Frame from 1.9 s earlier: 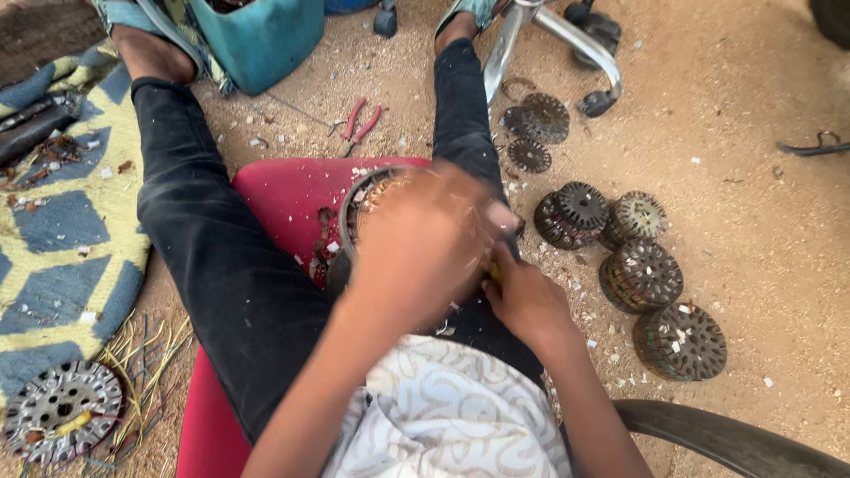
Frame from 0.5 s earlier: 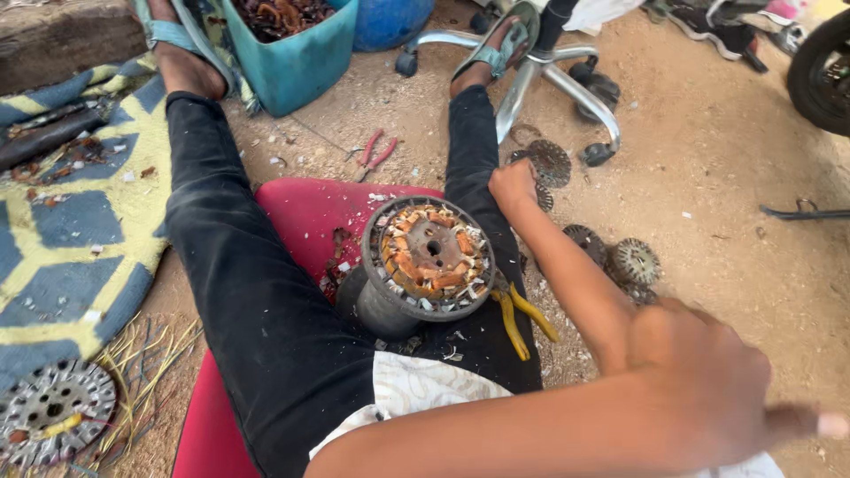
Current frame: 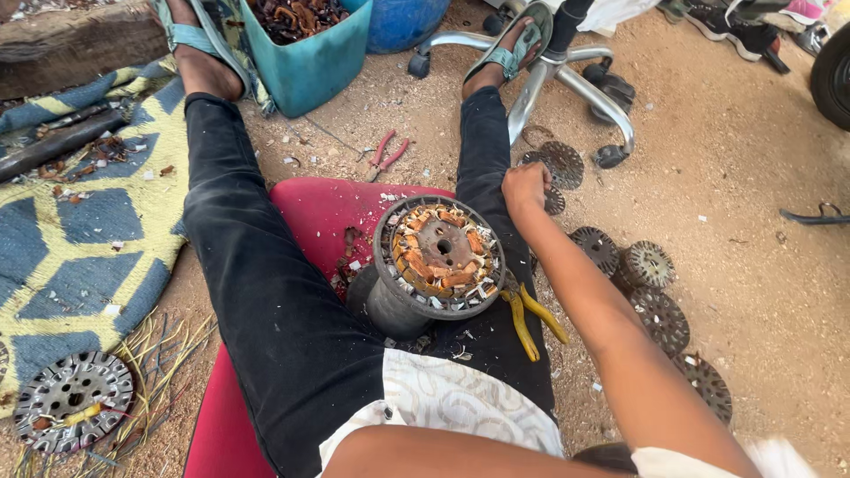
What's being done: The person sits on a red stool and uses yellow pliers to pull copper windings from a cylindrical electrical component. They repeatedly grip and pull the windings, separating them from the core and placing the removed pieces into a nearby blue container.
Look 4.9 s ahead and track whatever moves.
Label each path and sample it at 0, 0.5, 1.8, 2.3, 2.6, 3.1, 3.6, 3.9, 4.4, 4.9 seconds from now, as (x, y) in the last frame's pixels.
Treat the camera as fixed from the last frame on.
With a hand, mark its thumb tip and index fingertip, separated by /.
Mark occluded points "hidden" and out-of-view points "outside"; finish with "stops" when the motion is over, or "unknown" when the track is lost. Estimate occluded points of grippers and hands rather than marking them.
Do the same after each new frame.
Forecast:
yellow-handled pliers: (522, 305) (522, 305) (546, 291) (532, 306) (525, 295) (525, 301) (495, 313) (494, 302) (493, 299) (557, 279)
left hand: (460, 143)/(452, 116) (255, 64)/(233, 54) (455, 227)/(427, 215) (446, 220)/(424, 210) (441, 215)/(424, 209) (430, 210)/(425, 207) (419, 211)/(416, 208) (422, 208)/(419, 208) (418, 209)/(417, 207) (437, 202)/(433, 197)
right hand: (521, 172)/(532, 169) (518, 184)/(516, 170) (553, 310)/(541, 283) (536, 324)/(524, 289) (532, 315)/(512, 278) (532, 323)/(517, 294) (498, 329)/(489, 297) (490, 319)/(491, 304) (483, 319)/(486, 317) (535, 295)/(539, 266)

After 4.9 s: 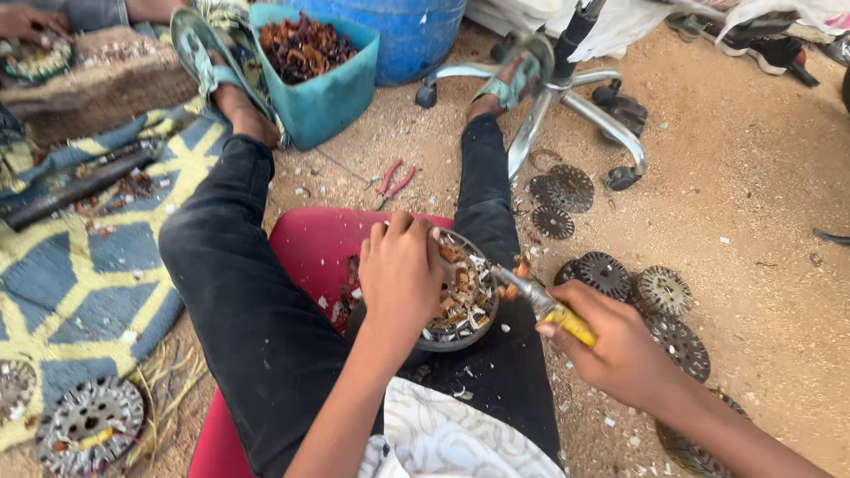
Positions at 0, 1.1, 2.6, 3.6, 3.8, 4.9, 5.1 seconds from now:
yellow-handled pliers: (555, 313) (538, 370) (488, 389) stops
cylindrical core with copper windings: (450, 289) (415, 270) stops
copper winding piece: (515, 278) (461, 225) (489, 292) (472, 270) (479, 277) (495, 289) (495, 289)
left hand: (436, 233)/(433, 228) (479, 258)/(462, 208) (497, 317)/(509, 265) (484, 292)/(482, 240) (492, 300)/(489, 247) (506, 314)/(504, 266) (499, 309)/(501, 263)
right hand: (537, 328)/(542, 297) (533, 393)/(524, 375) (510, 281)/(509, 286) (550, 271)/(542, 259) (511, 284)/(503, 280) (514, 277)/(511, 277) (517, 287)/(521, 289)

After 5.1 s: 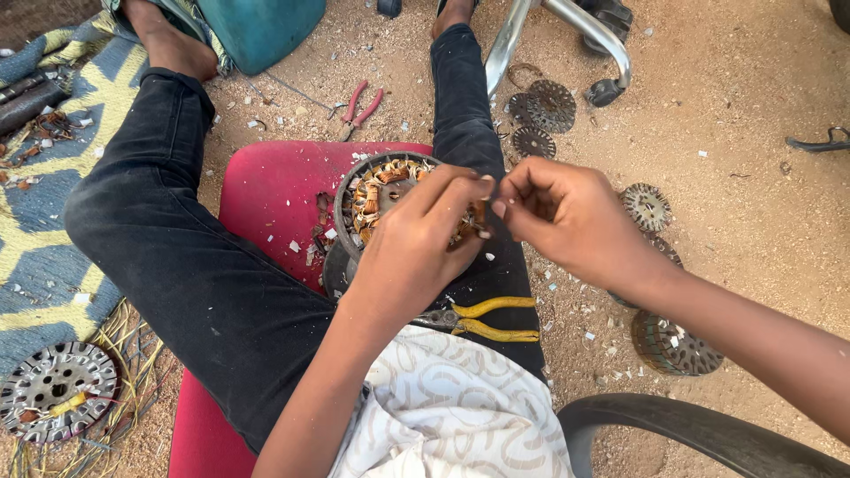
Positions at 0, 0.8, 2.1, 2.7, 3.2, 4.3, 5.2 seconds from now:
yellow-handled pliers: (473, 319) (473, 319) (473, 319) (473, 319) (473, 319) (466, 326) (537, 311)
cylindrical core with copper windings: (388, 202) (388, 202) (388, 202) (432, 227) (439, 225) (434, 238) (436, 234)
copper winding piece: (477, 216) (472, 213) (469, 191) hidden hidden hidden hidden
left hand: (483, 237)/(484, 186) (474, 236)/(478, 183) (483, 231)/(454, 176) (470, 203)/(439, 162) (474, 199)/(438, 181) (470, 198)/(447, 185) (454, 168)/(442, 180)
right hand: (501, 213)/(504, 215) (488, 219)/(487, 213) (483, 233)/(463, 164) unknown

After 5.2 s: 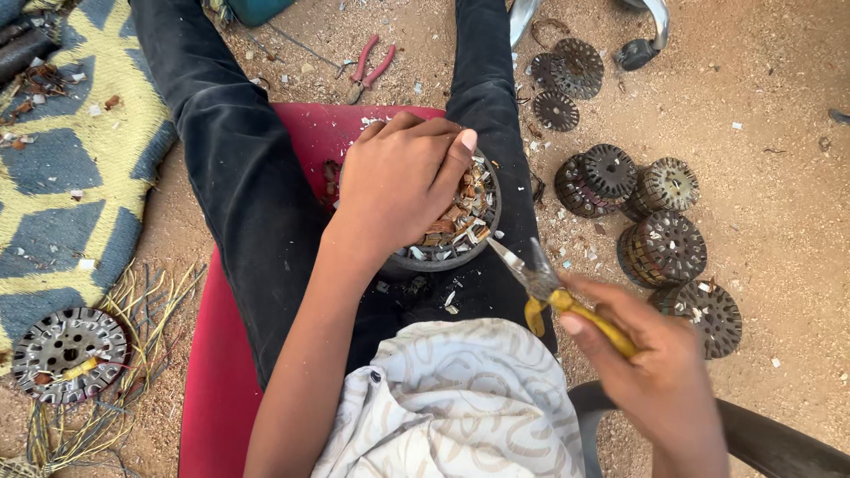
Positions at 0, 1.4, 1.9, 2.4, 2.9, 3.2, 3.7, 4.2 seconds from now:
yellow-handled pliers: (554, 296) (508, 291) (520, 290) (519, 306) (512, 294) (500, 282) (501, 262) (488, 265)
left hand: (472, 139)/(458, 151) (457, 150)/(449, 147) (457, 158)/(456, 150) (466, 155)/(461, 148) (455, 143)/(453, 137) (448, 135)/(448, 133) (446, 128)/(443, 129) (457, 135)/(450, 132)
right hand: (562, 324)/(567, 285) (516, 310)/(517, 269) (530, 312)/(531, 268) (527, 318)/(531, 276) (527, 310)/(527, 277) (509, 291)/(511, 263) (498, 278)/(516, 253) (474, 268)/(494, 258)

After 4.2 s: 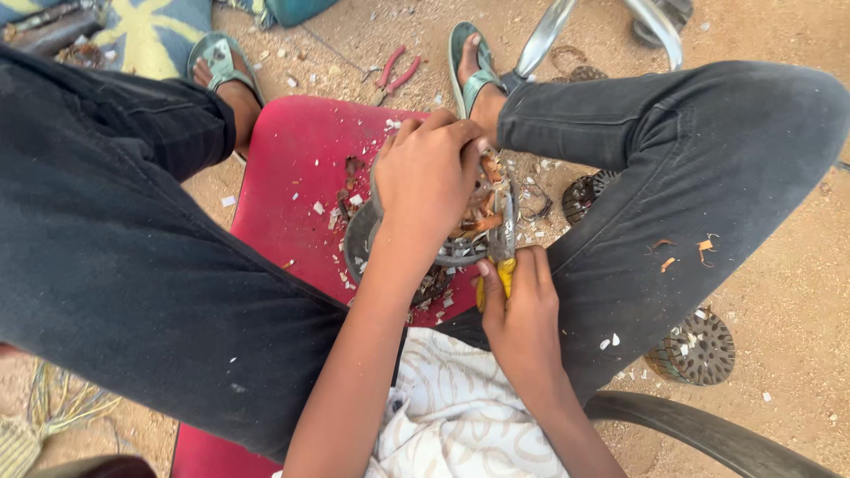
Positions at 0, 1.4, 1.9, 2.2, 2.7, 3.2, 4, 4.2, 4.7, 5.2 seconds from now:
yellow-handled pliers: (499, 266) (553, 301) (533, 291) (534, 285) (552, 294) (539, 369) (535, 376) stops
cylindrical core with copper windings: (471, 206) (465, 195) (465, 200) (468, 197) (449, 159) stops
copper winding piece: hidden hidden hidden hidden (422, 104) (493, 135) (573, 210) (570, 205) (567, 198) (539, 164)
left hand: (482, 143)/(476, 140) (503, 139)/(465, 123) (460, 144)/(433, 130) (468, 144)/(444, 123) (365, 40)/(455, 62) (479, 97)/(499, 109) (549, 221)/(560, 192) (551, 217)/(564, 188) (547, 210)/(553, 189) (512, 167)/(513, 152)
right hand: (487, 267)/(506, 259) (550, 320)/(567, 282) (546, 311)/(555, 276) (546, 299)/(552, 265) (574, 313)/(581, 286) (555, 374)/(564, 366) (563, 242)/(597, 191) (562, 225)/(591, 192) (580, 193)/(582, 204) (622, 84)/(684, 5)

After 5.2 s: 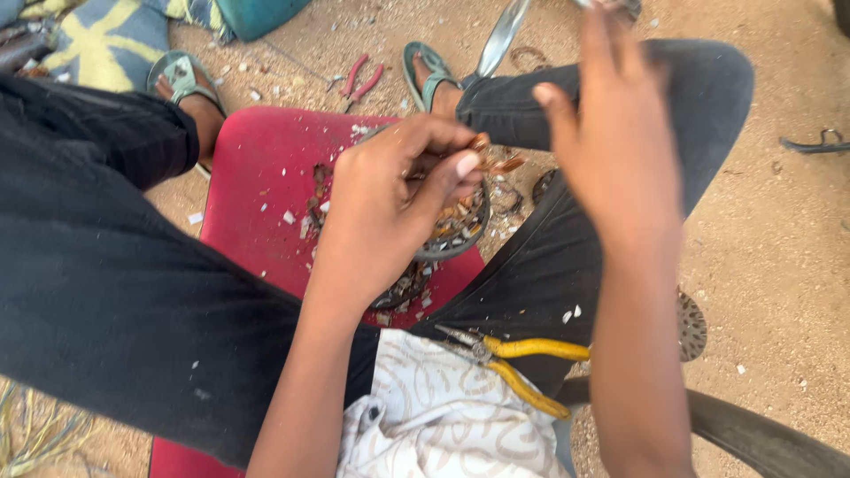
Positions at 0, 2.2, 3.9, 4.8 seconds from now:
copper winding piece: (494, 157) (492, 164) (511, 172) (513, 191)
left hand: (469, 160)/(469, 147) (471, 159)/(465, 147) (488, 178)/(487, 153) (493, 204)/(499, 174)
right hand: (565, 77)/(610, 0) (703, 193)/(724, 179) unknown

